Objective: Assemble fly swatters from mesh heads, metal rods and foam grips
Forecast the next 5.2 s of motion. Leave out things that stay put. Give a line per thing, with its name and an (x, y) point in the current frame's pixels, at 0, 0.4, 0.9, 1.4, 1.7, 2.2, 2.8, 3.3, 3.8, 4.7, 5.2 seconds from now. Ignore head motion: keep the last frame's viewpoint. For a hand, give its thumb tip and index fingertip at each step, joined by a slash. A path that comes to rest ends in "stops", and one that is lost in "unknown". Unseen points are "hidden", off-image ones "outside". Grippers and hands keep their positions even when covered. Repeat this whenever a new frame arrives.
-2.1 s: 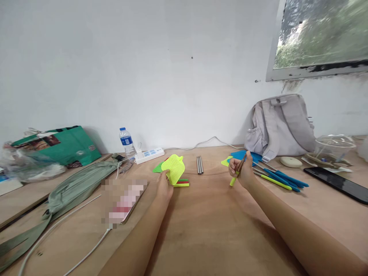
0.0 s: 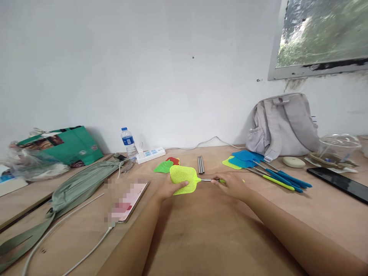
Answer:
yellow mesh swatter head: (184, 179) (184, 169) (173, 178) (157, 174) (143, 171) (130, 171) (129, 172) (105, 175) (101, 174) (101, 173) (134, 134)
telescopic metal rod with yellow grip: (220, 181) (220, 179) (214, 183) (209, 176) (207, 171) (210, 169) (206, 171) (192, 173) (194, 172) (195, 174) (215, 153)
left hand: (189, 183)/(186, 173) (185, 173)/(176, 158) (204, 185)/(209, 180) (187, 177)/(189, 178) (170, 171)/(172, 175) (159, 169)/(160, 174) (177, 175)/(178, 171) (178, 173)/(178, 176) (173, 171)/(173, 176) (169, 173)/(170, 176) (160, 169)/(154, 166)
right hand: (214, 182)/(211, 182) (214, 183)/(211, 177) (209, 184)/(209, 183) (215, 177)/(216, 179) (227, 172)/(229, 175) (246, 167)/(250, 170) (242, 168)/(247, 172) (232, 172)/(236, 175) (237, 169)/(240, 171) (241, 174)/(245, 176) (261, 164)/(266, 168)

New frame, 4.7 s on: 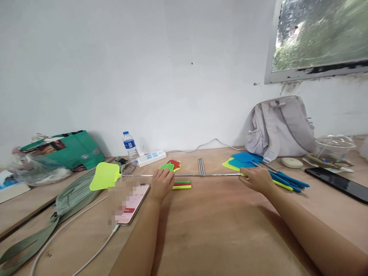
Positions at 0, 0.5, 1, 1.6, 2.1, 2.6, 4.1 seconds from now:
yellow mesh swatter head: (105, 176) (136, 138) (136, 161) (143, 172) (138, 175) (159, 172) (225, 141)
telescopic metal rod with yellow grip: (197, 176) (215, 155) (219, 165) (222, 169) (222, 169) (212, 173) (254, 157)
left hand: (171, 176)/(172, 178) (162, 172)/(156, 169) (143, 166)/(150, 162) (132, 172)/(137, 165) (133, 173)/(131, 171) (155, 171)/(151, 168) (175, 171)/(175, 168)
right hand: (241, 175)/(245, 177) (260, 165)/(265, 169) (264, 167)/(266, 168) (271, 166)/(277, 168) (271, 168)/(275, 168) (236, 175)/(238, 178) (261, 166)/(259, 162)

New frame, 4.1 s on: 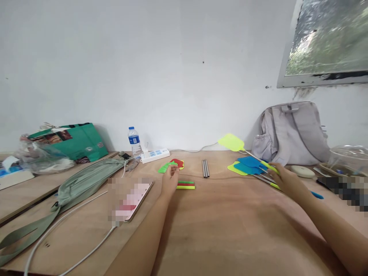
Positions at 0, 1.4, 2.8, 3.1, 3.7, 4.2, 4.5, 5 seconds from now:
yellow mesh swatter head: (231, 143) (258, 161) stops
telescopic metal rod with yellow grip: (262, 162) (286, 177) stops
telescopic metal rod: (208, 169) (207, 168) (221, 162) (225, 163) (214, 170) (212, 173) stops
yellow foam grip: (185, 188) (187, 187) (191, 193) (199, 188) (192, 181) (193, 183) stops
left hand: (179, 169)/(179, 167) (189, 188)/(191, 187) (197, 196)/(198, 196) (203, 190)/(204, 190) (196, 180)/(197, 179) (197, 183)/(200, 181) stops
right hand: (270, 172)/(267, 167) (209, 170)/(208, 172) (220, 162)/(224, 163) (219, 161)/(225, 162) (216, 160)/(209, 172) (211, 163)/(208, 174) (206, 167)/(203, 173) (219, 160)/(221, 168)

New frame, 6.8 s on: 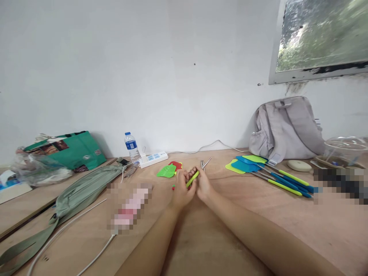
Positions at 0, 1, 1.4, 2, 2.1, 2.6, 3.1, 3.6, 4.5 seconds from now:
telescopic metal rod: (200, 172) (228, 167) (228, 167) (229, 167) (229, 167) (232, 168) (232, 161) (213, 182) (214, 184)
yellow foam grip: (193, 179) (222, 175) (222, 175) (223, 174) (223, 174) (225, 174) (233, 172) (220, 187) (222, 189)
yellow mesh swatter head: hidden (179, 172) (179, 172) (180, 170) (180, 168) (168, 159) (161, 166) (181, 165) (182, 166)
left hand: (193, 180)/(191, 181) (170, 178)/(178, 174) (176, 178)/(175, 178) (174, 175)/(175, 173) (173, 173)/(175, 172) (158, 166)/(158, 165) (165, 167)/(166, 166) (195, 172)/(193, 172) (196, 174)/(194, 172)
right hand: (195, 166)/(196, 173) (226, 160)/(226, 167) (227, 160)/(227, 167) (228, 160)/(228, 167) (229, 159)/(228, 167) (230, 161)/(230, 167) (226, 163)/(230, 166) (216, 188)/(211, 184) (214, 187)/(208, 183)

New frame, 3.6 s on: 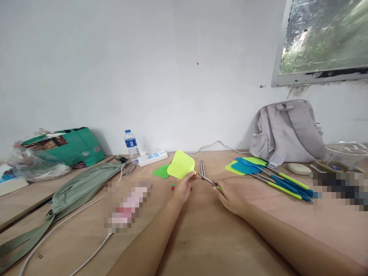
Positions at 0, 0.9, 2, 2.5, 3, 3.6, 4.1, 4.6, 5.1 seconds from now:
telescopic metal rod: (213, 182) (214, 185) (217, 185) (218, 184) (217, 185) (222, 182) (225, 184) stops
yellow foam grip: (220, 189) (221, 190) (225, 190) (225, 190) (227, 191) (229, 187) hidden hidden hidden
yellow mesh swatter head: (181, 165) (182, 166) (184, 166) (184, 165) (184, 164) (190, 163) (187, 173) (183, 180) (180, 182)
left hand: (194, 172)/(193, 172) (196, 174)/(194, 172) (200, 175)/(198, 173) (202, 175)/(199, 173) (204, 172)/(200, 173) (212, 190)/(210, 186) (205, 184)/(213, 179) (206, 185)/(208, 183) (206, 189)/(203, 186)
right hand: (215, 189)/(210, 185) (214, 188)/(207, 183) (217, 185)/(212, 191) (216, 186)/(210, 184) (217, 187)/(211, 183) (220, 183)/(214, 180) (221, 185)/(215, 182) (220, 188)/(215, 184) (220, 189)/(213, 184)

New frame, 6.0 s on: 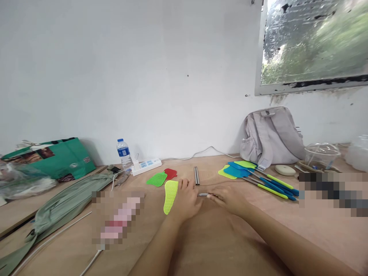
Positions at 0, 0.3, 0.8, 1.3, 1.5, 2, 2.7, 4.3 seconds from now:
telescopic metal rod: (210, 195) (212, 191) (214, 185) (209, 188) (210, 189) (207, 184) (213, 184) (213, 185)
yellow mesh swatter head: (172, 196) (176, 193) (164, 187) (154, 188) (157, 200) (140, 190) (131, 190) (124, 190)
left hand: (202, 199)/(198, 196) (204, 195)/(201, 195) (192, 189)/(190, 195) (202, 190)/(203, 186) (204, 195)/(207, 193) (186, 189)/(190, 189) (175, 189)/(179, 188) (167, 189)/(167, 192)
right hand: (210, 197)/(206, 195) (212, 191)/(216, 195) (225, 179)/(231, 184) (218, 181)/(223, 191) (218, 181)/(225, 191) (233, 174)/(240, 184) (260, 175)/(268, 185) (266, 177)/(272, 186)

